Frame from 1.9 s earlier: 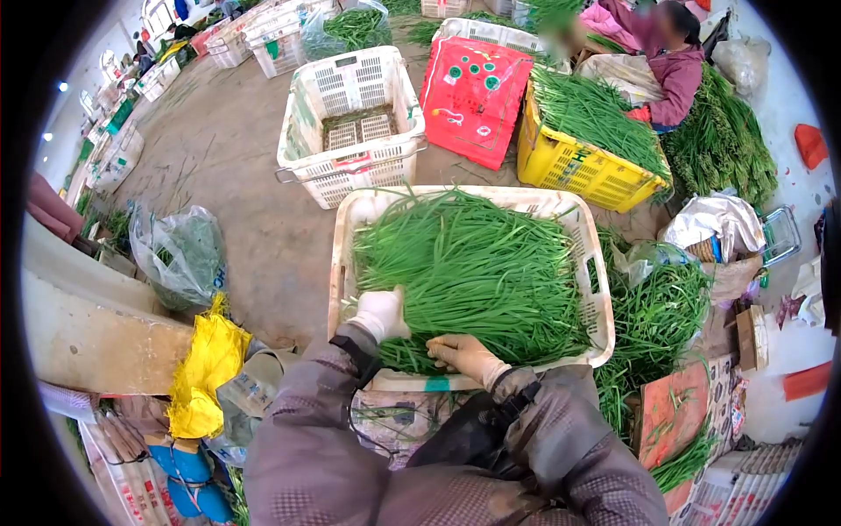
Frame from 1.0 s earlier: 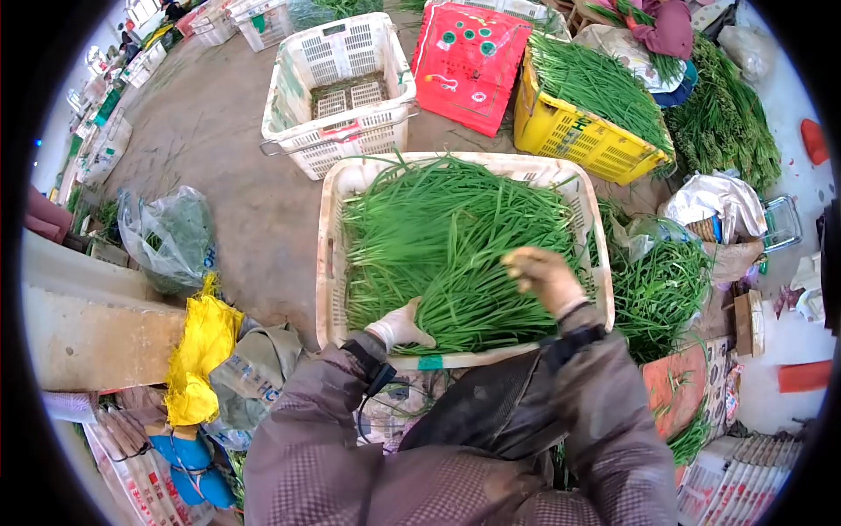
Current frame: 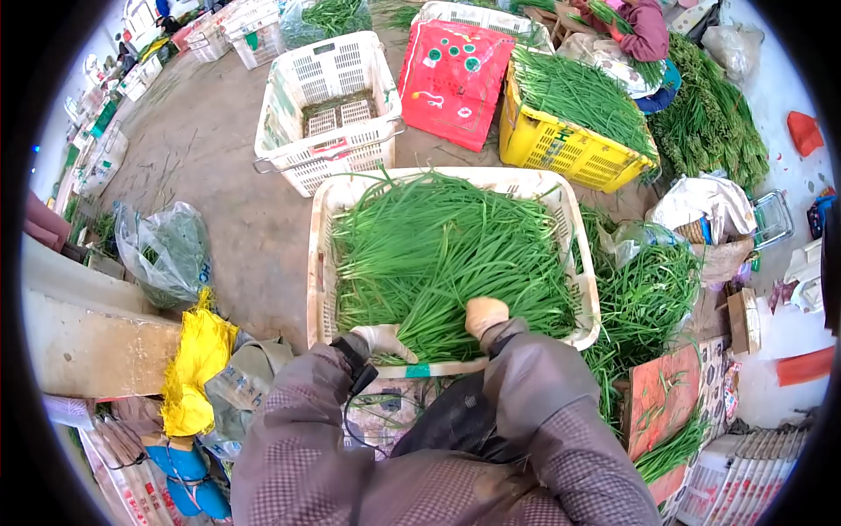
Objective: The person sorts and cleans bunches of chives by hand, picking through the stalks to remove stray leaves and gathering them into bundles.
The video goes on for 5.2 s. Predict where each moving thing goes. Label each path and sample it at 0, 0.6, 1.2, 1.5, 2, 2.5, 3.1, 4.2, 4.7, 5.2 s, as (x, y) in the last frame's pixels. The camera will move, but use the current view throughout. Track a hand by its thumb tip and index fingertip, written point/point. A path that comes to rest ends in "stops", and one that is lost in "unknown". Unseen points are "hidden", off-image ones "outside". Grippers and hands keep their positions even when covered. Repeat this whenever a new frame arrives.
large bunch of green chives: (463, 302) (479, 314) (512, 321) (547, 334) (550, 353) (699, 337) (792, 434) (747, 370) (696, 426) (618, 412)
left hand: (412, 360)/(410, 332) (419, 362)/(415, 335) (540, 396)/(537, 397) (590, 399)/(589, 408) (547, 369)/(558, 364) (649, 432)/(661, 388) (749, 482)/(759, 459) (726, 398)/(731, 384) (700, 462)/(723, 403) (647, 366)/(651, 351)
right hand: (468, 318)/(474, 315) (527, 328)/(551, 336) (510, 374)/(515, 357) (570, 384)/(562, 367) (547, 412)/(549, 386) (649, 450)/(672, 388) (752, 459)/(767, 442) (735, 410)/(740, 385) (668, 446)/(674, 411) (611, 458)/(619, 428)

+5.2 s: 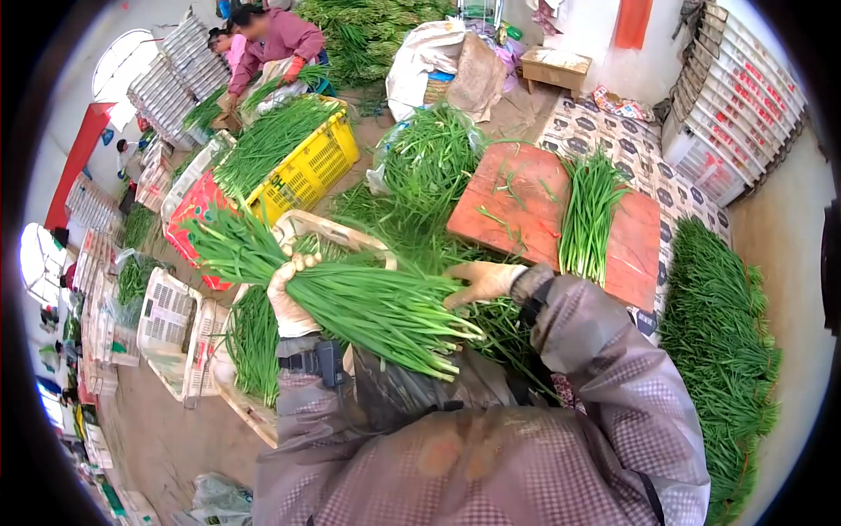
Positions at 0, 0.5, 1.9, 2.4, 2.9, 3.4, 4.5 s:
single chive stalk: hidden hidden hidden hidden hidden (440, 309) (618, 166)
left hand: (290, 268)/(292, 256) (266, 286)/(270, 286) (277, 282)/(278, 276) (277, 282)/(278, 276) (283, 281)/(283, 269) (296, 271)/(296, 258) (274, 293)/(277, 284)
right hand: (448, 307)/(445, 279) (515, 311)/(521, 312) (461, 311)/(465, 321) (441, 293)/(442, 285) (447, 319)/(457, 314) (493, 320)/(498, 320) (620, 208)/(618, 222)

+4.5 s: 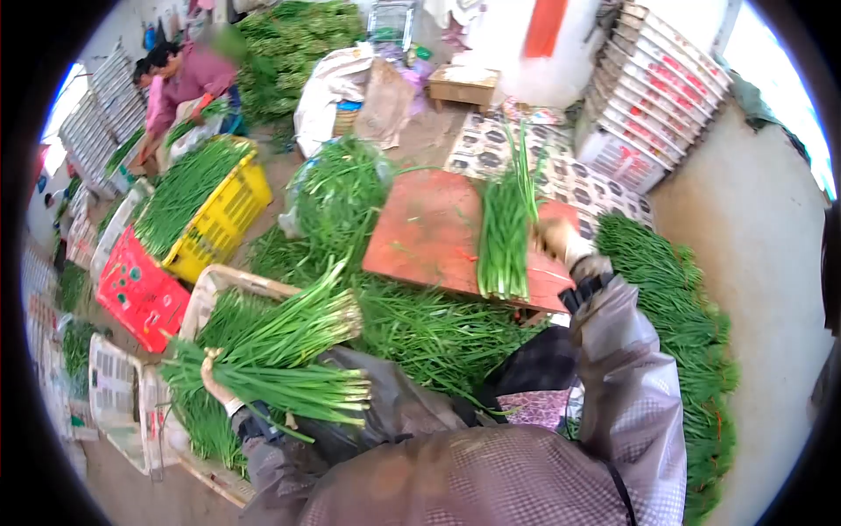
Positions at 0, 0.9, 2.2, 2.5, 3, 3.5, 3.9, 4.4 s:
large bunch of green chives: (276, 362) (276, 364) (275, 363) (272, 365) (274, 364) (262, 378) (268, 368) (271, 375)
single chive stalk: hidden hidden hidden hidden hidden (446, 195) (489, 230) hidden
left hand: (208, 359)/(209, 348) (208, 365)/(206, 349) (209, 365)/(207, 348) (208, 370)/(205, 353) (208, 367)/(205, 349) (196, 389)/(189, 369) (199, 380)/(193, 360) (201, 378)/(195, 356)
right hand: (534, 226)/(533, 239) (409, 272)/(411, 273) (338, 302)/(339, 307) (405, 289)/(400, 293) (354, 305)/(345, 287) (498, 204)/(490, 214) (495, 266)/(508, 266) (359, 293)/(359, 288)

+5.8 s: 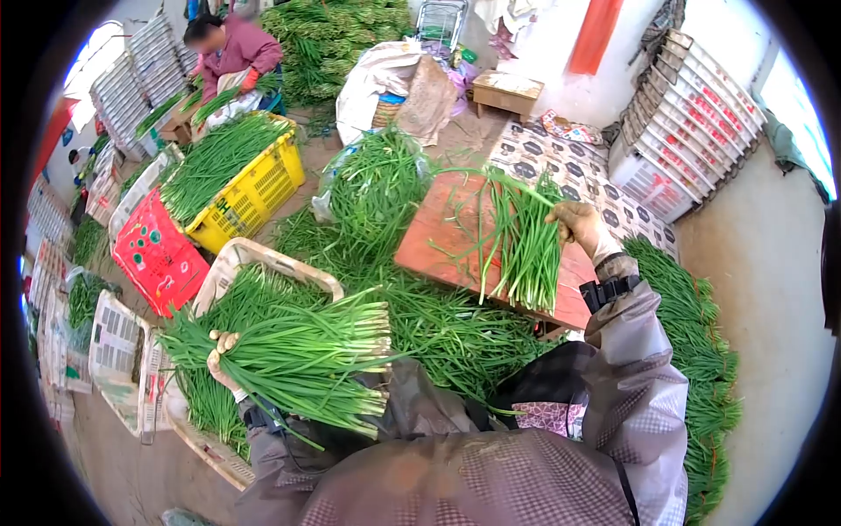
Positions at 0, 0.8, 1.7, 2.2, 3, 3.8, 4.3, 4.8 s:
left hand: (216, 356)/(212, 333) (217, 356)/(214, 334) (213, 349)/(212, 329) (222, 332)/(221, 320) (226, 348)/(225, 333) (224, 347)/(223, 332) (226, 343)/(226, 330) (229, 337)/(229, 326)
right hand: (557, 207)/(552, 221) (390, 335)/(395, 315) (396, 301)/(401, 301) (367, 337)/(359, 331) (375, 347)/(371, 358) (370, 325)/(355, 320) (360, 330)/(358, 324) (350, 363)/(356, 357)

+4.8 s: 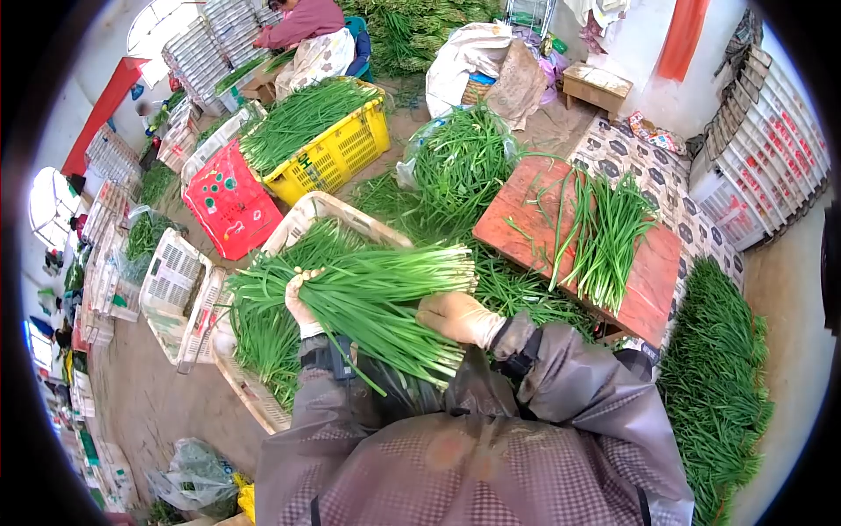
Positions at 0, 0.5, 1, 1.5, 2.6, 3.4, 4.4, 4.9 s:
large bunch of green chives: (360, 300) (362, 298) (365, 294) (369, 293) (369, 290) (368, 289) (374, 284) (367, 294)
left hand: (297, 278)/(299, 268) (295, 282)/(297, 274) (299, 280)/(301, 277) (303, 274)/(303, 274) (301, 286)/(304, 283) (299, 289)/(304, 287) (306, 286)/(310, 284) (299, 291)/(301, 290)
right hand: (416, 319)/(422, 316) (465, 298)/(477, 306) (452, 304)/(440, 290) (435, 291)/(435, 282) (434, 314)/(428, 301) (478, 283)/(473, 289) (392, 343)/(400, 337) (492, 291)/(495, 288)

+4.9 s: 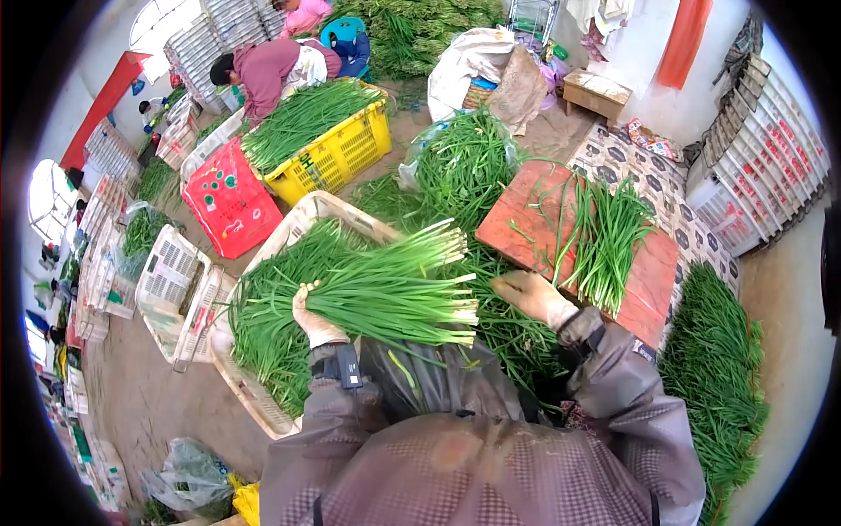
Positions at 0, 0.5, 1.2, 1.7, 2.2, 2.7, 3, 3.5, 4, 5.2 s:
large bunch of green chives: (372, 293) (365, 303) (354, 319) (355, 317) (352, 317) (352, 318) (356, 318) (353, 317) (349, 319) (345, 311)
left hand: (303, 289)/(305, 288) (295, 296)/(295, 288) (286, 311)/(282, 291) (289, 307)/(287, 288) (288, 307)/(288, 290) (289, 305)/(288, 288) (283, 313)/(280, 294) (278, 316)/(274, 298) (272, 317)/(269, 298) (271, 309)/(268, 292)
right hand: (497, 292)/(500, 289) (426, 296)/(452, 298) (496, 299)/(499, 286) (454, 304)/(435, 298) (436, 311)/(425, 306) (439, 318)/(433, 309) (527, 390)/(520, 389) (440, 289)/(441, 286) (478, 275)/(469, 283) (452, 323)/(450, 334)

